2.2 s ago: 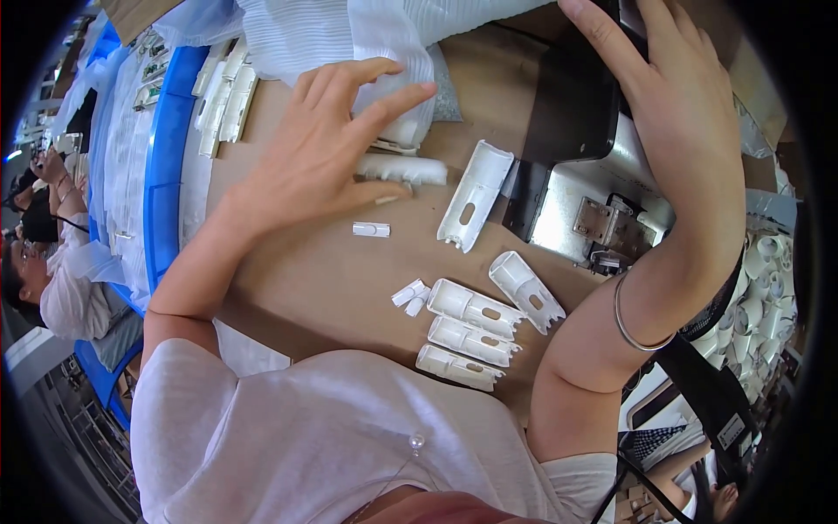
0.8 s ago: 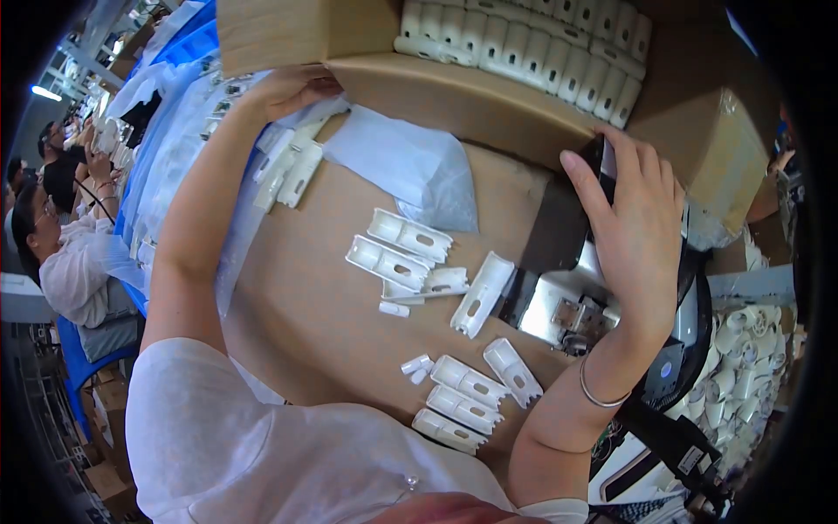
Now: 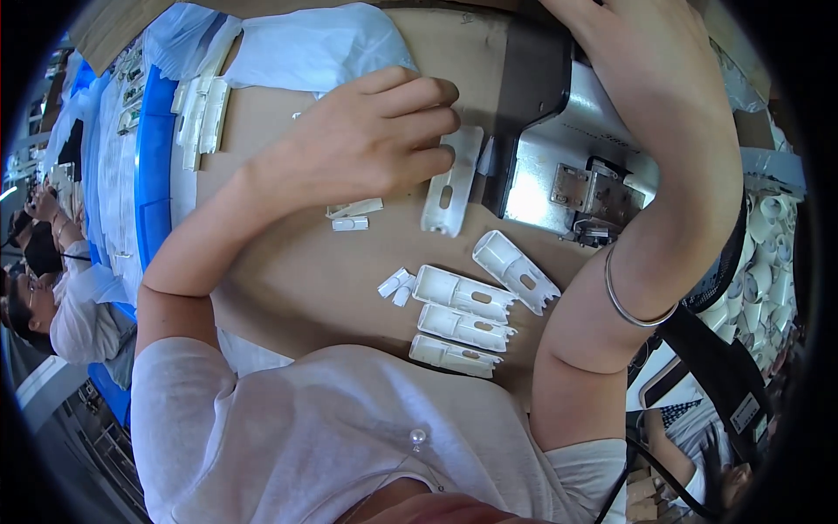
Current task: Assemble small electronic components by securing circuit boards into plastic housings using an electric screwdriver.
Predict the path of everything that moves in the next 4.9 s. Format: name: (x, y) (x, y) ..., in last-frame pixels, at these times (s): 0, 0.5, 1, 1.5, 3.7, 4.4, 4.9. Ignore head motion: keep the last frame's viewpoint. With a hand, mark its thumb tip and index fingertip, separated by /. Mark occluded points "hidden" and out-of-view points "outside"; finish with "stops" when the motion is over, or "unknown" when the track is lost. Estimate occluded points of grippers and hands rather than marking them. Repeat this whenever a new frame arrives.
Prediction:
white plastic housing: (452, 181) (334, 251) (315, 270) stops
white plastic housing: (332, 171) (332, 171) (333, 159) (317, 146) (265, 171) (323, 211) (324, 239)
white plastic housing: (387, 180) (387, 180) (387, 180) (387, 186) (337, 173) (336, 159) (326, 199)
left hand: (421, 148)/(441, 142) (292, 255)/(296, 241) (318, 187)/(322, 169) (340, 196)/(344, 180) (264, 177)/(256, 148) (320, 214)/(324, 194) (274, 137)/(263, 112)
right hand: outside/(579, 13) outside/(577, 4) outside unknown

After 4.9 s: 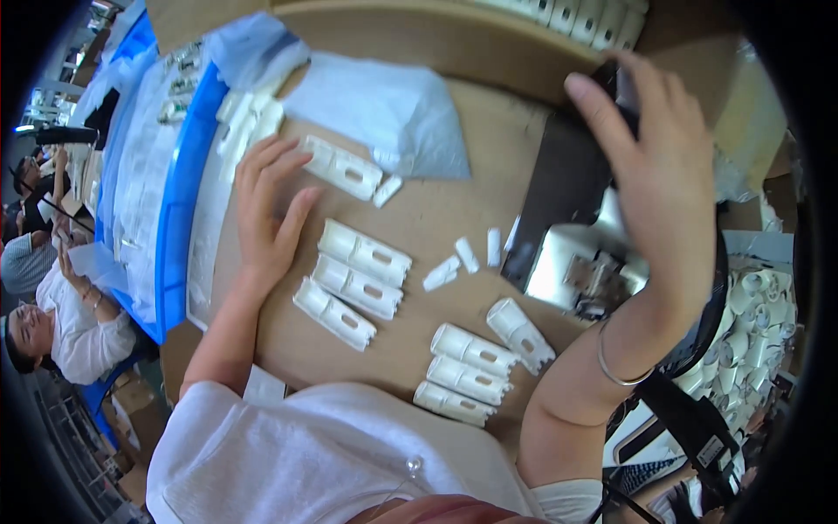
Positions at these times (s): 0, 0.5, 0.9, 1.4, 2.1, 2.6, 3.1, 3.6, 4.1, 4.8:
large cardboard box: (484, 33) (484, 33) (484, 33) (484, 33) (484, 33) outside outside outside outside outside
white plastic housing: hidden hidden outside outside (280, 157) (333, 133) (385, 115) (390, 115) (361, 134) (323, 119)
left hand: (321, 179)/(316, 151) outside outside (501, 13)/outside (315, 149)/(278, 124) (350, 145)/(321, 110) (386, 153)/(361, 99) (398, 146)/(365, 103) (366, 162)/(345, 113) (347, 137)/(321, 106)
right hand: (581, 93)/(619, 64) (582, 96)/(623, 79) (581, 93)/(621, 78) (578, 91)/(618, 75) (585, 98)/(620, 73) (588, 81)/(622, 67) outside/(628, 11) outside (604, 30)/(627, 26) outside

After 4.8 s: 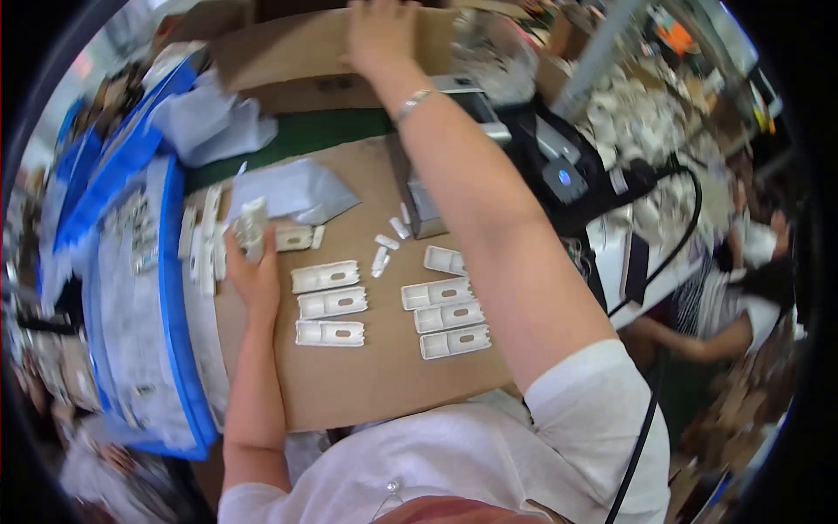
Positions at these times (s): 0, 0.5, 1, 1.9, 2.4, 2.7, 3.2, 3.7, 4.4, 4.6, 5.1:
large cardboard box: (327, 59) (324, 45) (327, 42) (319, 59) (301, 57) (325, 33) (340, 19) (302, 104) hidden hidden hidden
white plastic housing: (250, 231) (216, 239) (213, 237) (229, 239) (260, 229) (268, 215) (271, 212) (275, 217) (363, 398) (376, 389) (373, 382)
white plastic housing: hidden hidden hidden hidden hidden hidden hidden hidden (376, 376) (376, 366) (370, 354)
left hand: (271, 234)/(244, 223) (236, 239)/(218, 234) (232, 240)/(214, 238) (250, 240)/(226, 236) (279, 238)/(247, 222) (286, 228)/(256, 211) (290, 224)/(261, 208) (294, 232)/(268, 215) (360, 388)/(354, 358) (390, 391)/(375, 353) (396, 388)/(366, 344)
right hand: (347, 42)/(358, 8) outside outside (302, 78)/(299, 20) outside outside outside (355, 11)/outside (477, 337)/(479, 299) (457, 327)/(454, 285) (440, 335)/(432, 297)

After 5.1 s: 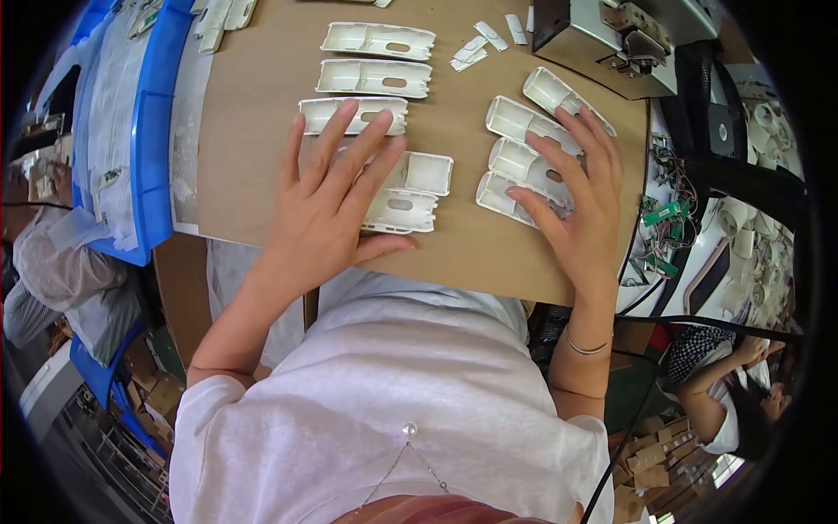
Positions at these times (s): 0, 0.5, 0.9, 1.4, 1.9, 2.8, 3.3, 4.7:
white plastic housing: (568, 102) (568, 102) (568, 102) (568, 102) (568, 102) (563, 97) (558, 77) (558, 77)
white plastic housing: (530, 126) (539, 125) (539, 125) (539, 125) (539, 125) (547, 121) (554, 126) (563, 111)
white plastic housing: (533, 168) (538, 166) (538, 166) (538, 166) (538, 166) (549, 161) (550, 163) (558, 142)
white plastic housing: (521, 203) (519, 200) (519, 200) (519, 200) (519, 200) (533, 194) (538, 196) (545, 176)
white plastic housing: (390, 211) (381, 215) (364, 194) (342, 175) (455, 284) (514, 260) (520, 247) (520, 247)
white plastic housing: (403, 172) (403, 172) (388, 166) (464, 176) (536, 259) (530, 230) (527, 232) (531, 211)
white plastic housing: hidden hidden hidden (329, 163) (312, 164) stops
left hand: (415, 233)/(405, 155) (356, 231)/(358, 212) (340, 213)/(343, 199) (331, 196)/(336, 180) (445, 290)/(461, 282) (510, 275)/(562, 178) (530, 257)/(513, 118) (504, 278)/(535, 191)
right hand: (507, 194)/(526, 139) (467, 208)/(451, 177) (454, 204)/(436, 191) (462, 252)/(463, 241) (503, 272)/(516, 270) (629, 171)/(608, 112) (639, 216)/(611, 143) (545, 183)/(564, 121)

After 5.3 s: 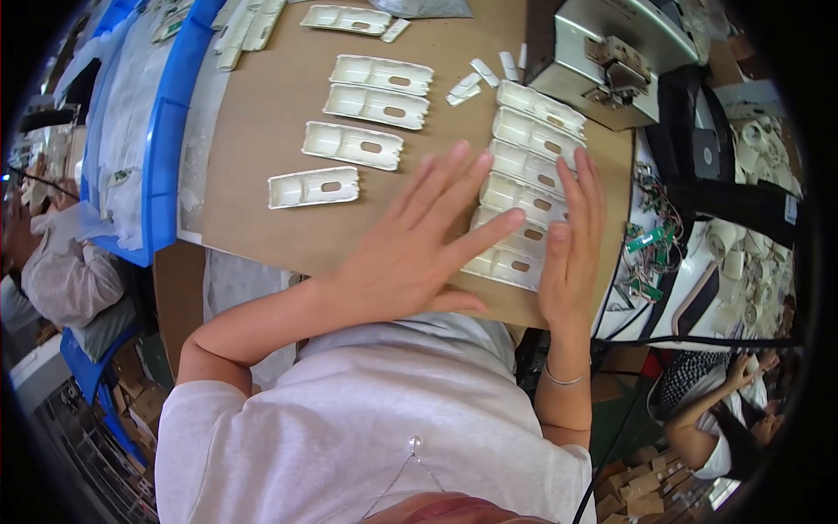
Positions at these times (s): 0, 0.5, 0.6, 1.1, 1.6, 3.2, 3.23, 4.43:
white plastic housing: (313, 187) (346, 174) (362, 169) (339, 146) stops
left hand: (484, 305)/(518, 213) (396, 200)/(364, 106) (411, 193)/(397, 100) (414, 138)/(401, 55) (543, 125)/(538, 61) (577, 125)/(573, 101) (577, 125)/(573, 102) (569, 128)/(567, 108)
right hand: (542, 218)/(555, 161) (557, 215)/(565, 160) stops

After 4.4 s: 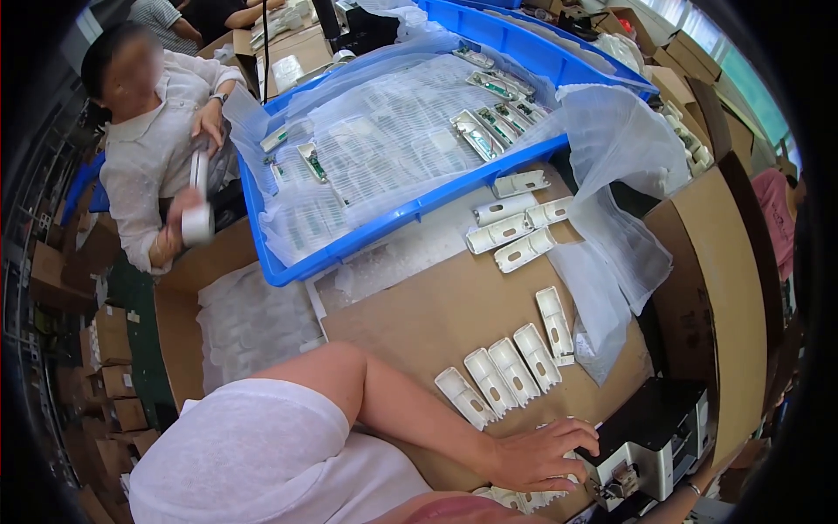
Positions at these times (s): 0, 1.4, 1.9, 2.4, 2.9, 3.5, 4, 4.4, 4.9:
handful of small white plastic buttons: hidden hidden outside (558, 512) stops
small white plastic button: hidden hidden hidden hidden (513, 518) (509, 520) outside stops
left hand: (567, 487)/(578, 478) (571, 469)/(591, 459) (577, 452)/(595, 436) (566, 457)/(584, 444) (563, 461)/(584, 452) (562, 459)/(584, 452) (532, 494)/(570, 476) (445, 515)/(510, 483) (444, 519)/(508, 503)

